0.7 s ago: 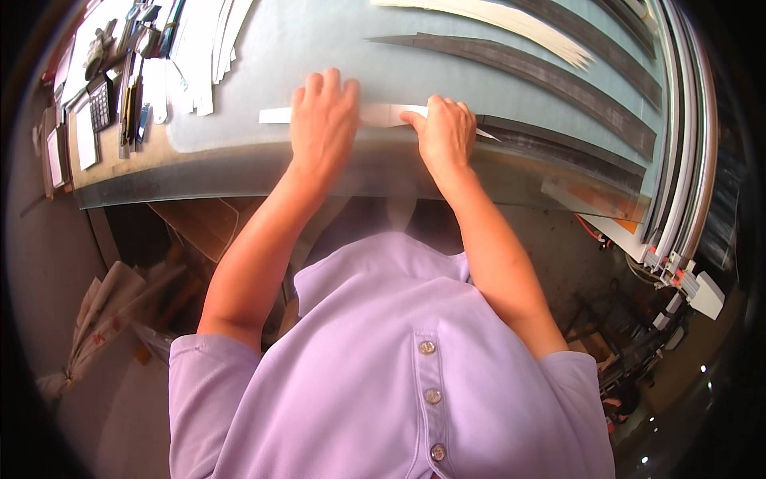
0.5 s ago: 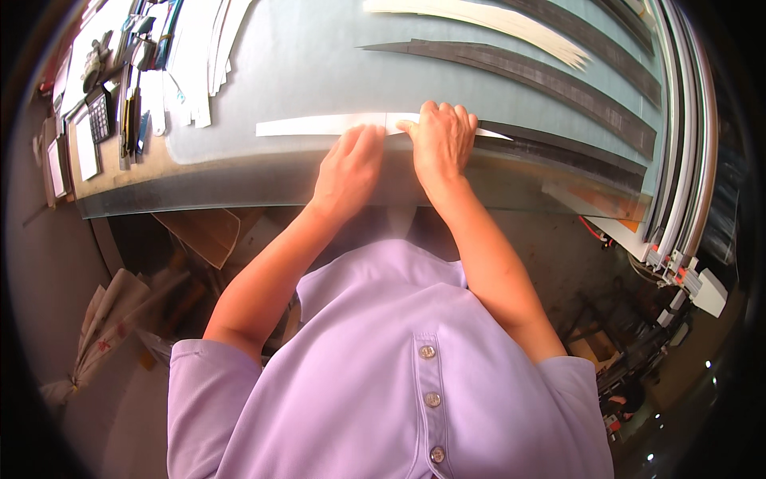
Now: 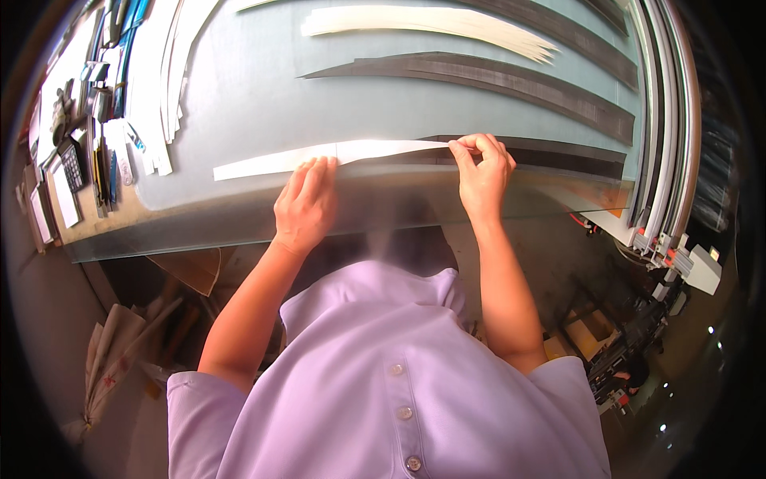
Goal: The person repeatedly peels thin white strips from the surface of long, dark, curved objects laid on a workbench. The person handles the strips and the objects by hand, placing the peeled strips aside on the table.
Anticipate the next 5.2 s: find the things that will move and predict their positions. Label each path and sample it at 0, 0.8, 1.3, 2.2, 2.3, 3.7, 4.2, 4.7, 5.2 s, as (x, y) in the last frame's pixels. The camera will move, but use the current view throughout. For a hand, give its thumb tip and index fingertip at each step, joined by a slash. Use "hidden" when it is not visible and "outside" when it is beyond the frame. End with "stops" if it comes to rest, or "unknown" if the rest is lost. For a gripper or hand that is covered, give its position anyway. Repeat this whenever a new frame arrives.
white tapered strip: (336, 151) (332, 154) (334, 152) (333, 154) (334, 154) outside stops
long dark pointed strip: (485, 73) (485, 73) (485, 73) (485, 73) (485, 73) (485, 73) (501, 84) (503, 80) (512, 74)
left hand: (321, 182)/(332, 159) (317, 184)/(329, 159) (320, 186)/(356, 154) (298, 197)/(327, 165) (295, 198)/(324, 166) (397, 14)/(398, 12) (417, 79)/(417, 62) (417, 68)/(412, 67) (441, 50)/(442, 40)
right hand: (446, 145)/(456, 150) (445, 135)/(457, 143) (455, 132)/(475, 125) (455, 162)/(450, 136) (460, 162)/(454, 135) (522, 49)/(520, 51) (498, 92)/(502, 89) (498, 85)/(501, 83) (521, 61)/(526, 65)

